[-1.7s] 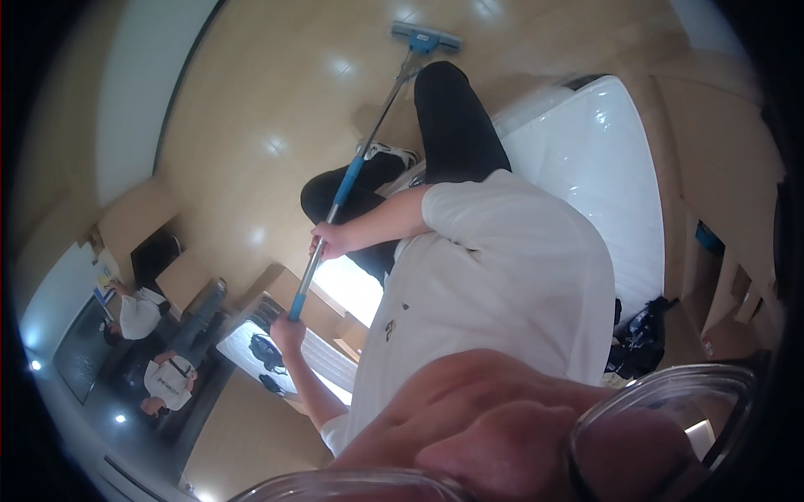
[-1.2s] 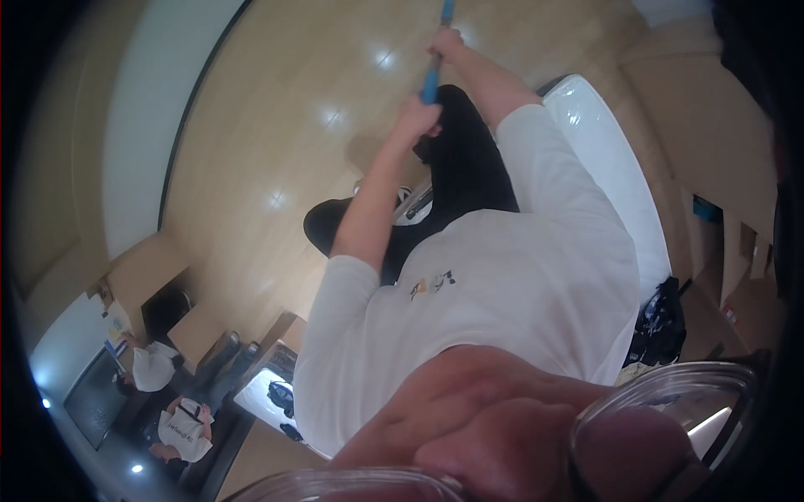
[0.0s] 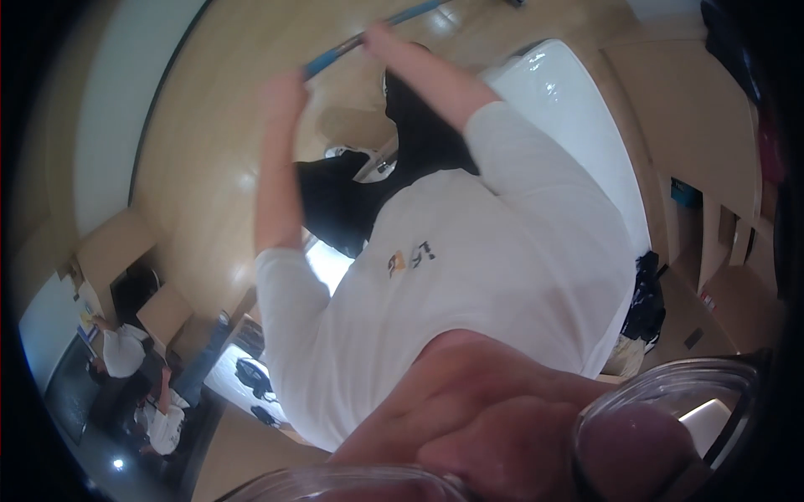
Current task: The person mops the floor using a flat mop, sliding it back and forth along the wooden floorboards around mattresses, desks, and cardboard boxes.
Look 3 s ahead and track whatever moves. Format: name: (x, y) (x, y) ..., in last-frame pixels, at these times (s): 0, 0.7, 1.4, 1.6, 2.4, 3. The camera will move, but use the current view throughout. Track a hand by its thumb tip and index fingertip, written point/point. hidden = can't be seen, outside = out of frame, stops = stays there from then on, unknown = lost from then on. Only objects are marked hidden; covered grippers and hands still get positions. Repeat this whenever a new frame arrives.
blue and silver flat mop: (410, 14) (344, 74) (407, 29) (375, 42) (341, 85) (516, 13)
left hand: (297, 83)/(298, 78) (178, 180)/(181, 163) (210, 97)/(216, 78) (199, 118)/(205, 103) (246, 192)/(245, 189) (523, 39)/(522, 47)
right hand: (366, 43)/(369, 40) (282, 98)/(296, 97) (351, 37)/(354, 47) (322, 52)/(331, 65) (310, 95)/(317, 103) outside/(513, 2)

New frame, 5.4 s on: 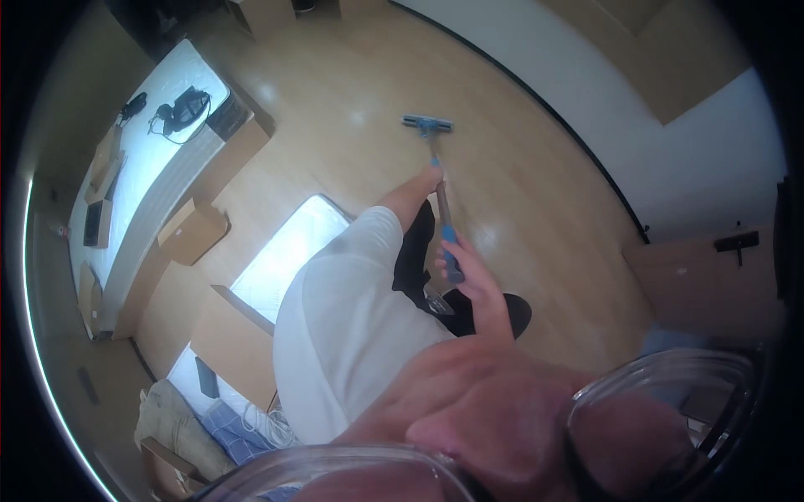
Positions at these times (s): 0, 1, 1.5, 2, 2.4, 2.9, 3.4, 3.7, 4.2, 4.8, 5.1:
blue and silver flat mop: (435, 164) (436, 187) (462, 188) (480, 231) (345, 164) (522, 241) (453, 219) (373, 162) (481, 228) (529, 249) (466, 254)
left hand: (441, 172)/(443, 174) (461, 194)/(463, 194) (511, 192)/(506, 198) (521, 239)/(514, 243) (375, 166)/(372, 167) (562, 242)/(557, 249) (491, 227)/(485, 233) (402, 173)/(400, 173) (518, 234)/(511, 242) (492, 281)/(486, 283) (383, 292)/(394, 278)
right hand: (448, 241)/(447, 240) (560, 242)/(563, 250) (624, 202)/(625, 215) (636, 274)/(634, 282) (466, 176)/(475, 188) (687, 285)/(687, 294) (604, 268)/(600, 279) (496, 175)/(503, 189) (626, 310)/(614, 316) (496, 290)/(500, 290) (467, 240)/(458, 243)

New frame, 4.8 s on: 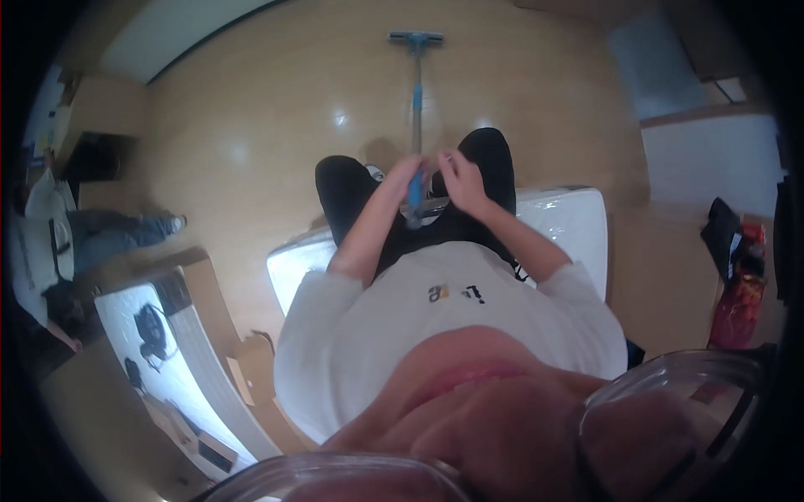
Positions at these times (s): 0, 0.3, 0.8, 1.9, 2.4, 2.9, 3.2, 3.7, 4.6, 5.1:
blue and silver flat mop: (417, 100) (382, 168) (412, 145) (375, 173) (544, 115) (346, 162) (428, 129) (560, 138) (384, 157) (479, 115)
left hand: (426, 156)/(423, 164) (365, 288)/(359, 265) (356, 223)/(358, 207) (266, 265)/(252, 264) (478, 145)/(463, 138) (199, 207)/(189, 200) (298, 132)/(290, 121) (557, 147)/(555, 141) (205, 240)/(221, 275) (424, 169)/(429, 183)
right hand: (434, 164)/(438, 158) (372, 152)/(371, 162) (415, 131)/(410, 136) (337, 187)/(330, 194) (496, 109)/(496, 107) (290, 162)/(285, 169) (389, 116)/(380, 117) (543, 130)/(541, 130) (330, 171)/(336, 172) (446, 123)/(444, 124)

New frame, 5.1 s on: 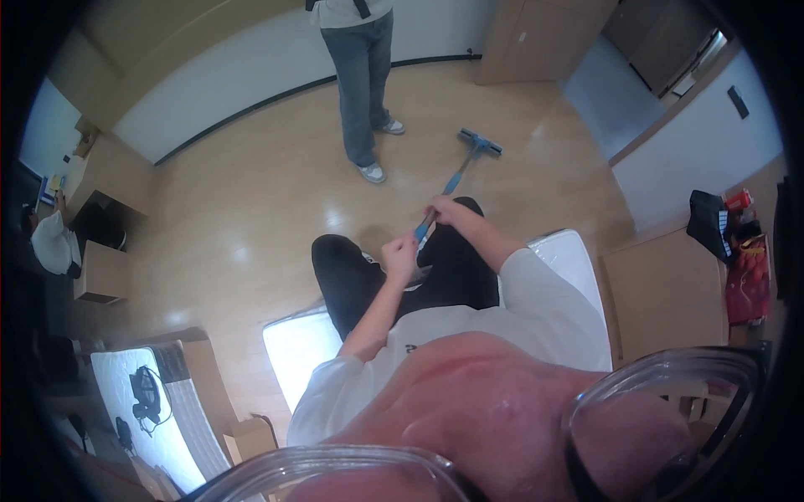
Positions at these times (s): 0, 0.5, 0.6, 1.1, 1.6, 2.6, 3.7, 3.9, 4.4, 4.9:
blue and silver flat mop: (451, 186) (395, 237) (370, 266) (447, 197) (420, 208) (450, 168) (435, 186) (446, 153) (373, 266) (489, 170)
left hand: (405, 233)/(411, 246) (266, 304)/(276, 329) (228, 341)/(239, 370) (380, 264)/(382, 259) (395, 260)/(392, 266) (472, 208)/(472, 216) (415, 253)/(416, 262) (437, 203)/(440, 214) (289, 353)/(291, 366) (470, 218)/(475, 226)
right hand: (427, 201)/(426, 203) (363, 250)/(360, 251) (341, 282)/(338, 282) (417, 212)/(414, 212) (417, 201)/(409, 206) (454, 180)/(451, 184) (413, 215)/(411, 222) (431, 179)/(431, 188) (342, 288)/(342, 289) (459, 201)/(457, 205)

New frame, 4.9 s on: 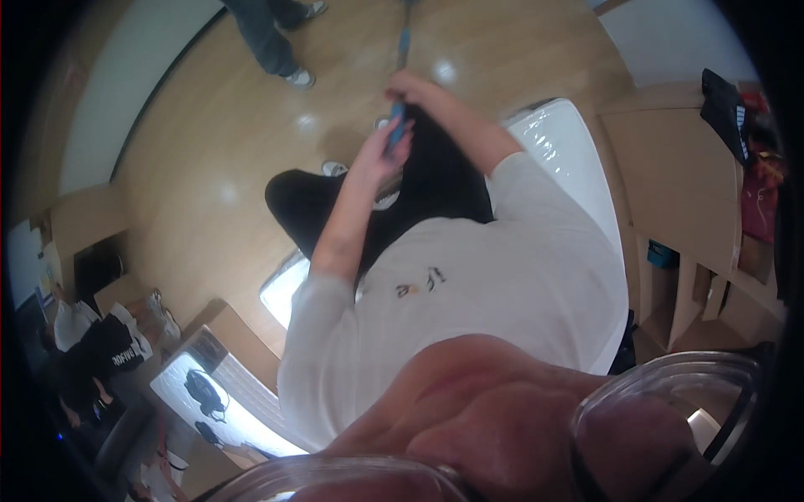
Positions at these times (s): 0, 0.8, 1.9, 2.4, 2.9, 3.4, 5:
blue and silver flat mop: (403, 44) (282, 230) (299, 176) (282, 165) (344, 56) (288, 253) (269, 93)
left hand: (398, 117)/(408, 123) (225, 399)/(236, 407) (219, 341)/(226, 341) (235, 316)/(247, 322) (333, 130)/(338, 142) (238, 428)/(264, 430) (301, 151)/(310, 156)
right hand: (384, 88)/(383, 92) (268, 244)/(270, 244) (272, 204)/(290, 194) (269, 194)/(279, 185) (358, 69)/(354, 93) (271, 315)/(278, 319) (298, 130)/(300, 146)

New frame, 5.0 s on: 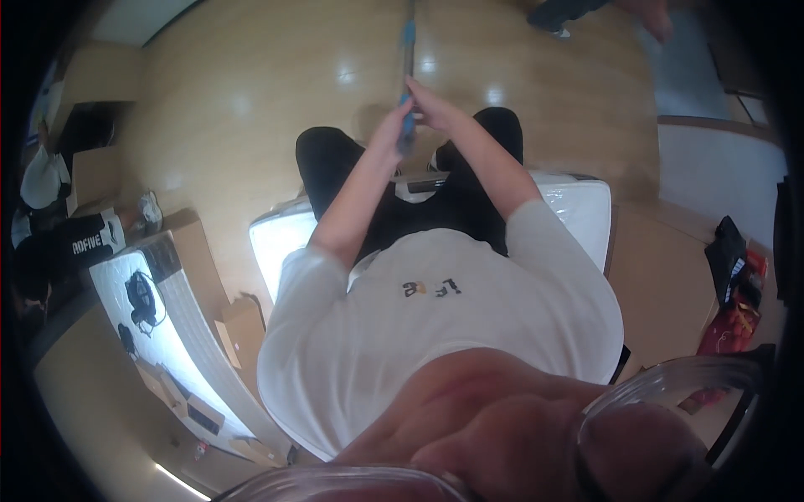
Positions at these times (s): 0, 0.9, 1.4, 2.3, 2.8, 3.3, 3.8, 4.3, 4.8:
blue and silver flat mop: (410, 34) (489, 113) (322, 37) (374, 91) (354, 80) (480, 149) (341, 65) (333, 158) (386, 38)
left hand: (405, 104)/(410, 114) (545, 171)/(536, 171) (345, 76)/(343, 83) (407, 99)/(418, 107) (391, 99)/(391, 103) (489, 162)/(489, 171) (353, 155)/(355, 157) (292, 310)/(293, 285) (424, 116)/(422, 122)
right hand: (406, 83)/(398, 97) (596, 235)/(586, 249) (324, 118)/(320, 125) (458, 173)/(449, 163) (428, 138)/(425, 146) (560, 280)/(551, 288) (360, 107)/(373, 132) (316, 187)/(307, 209) (397, 95)/(403, 107)

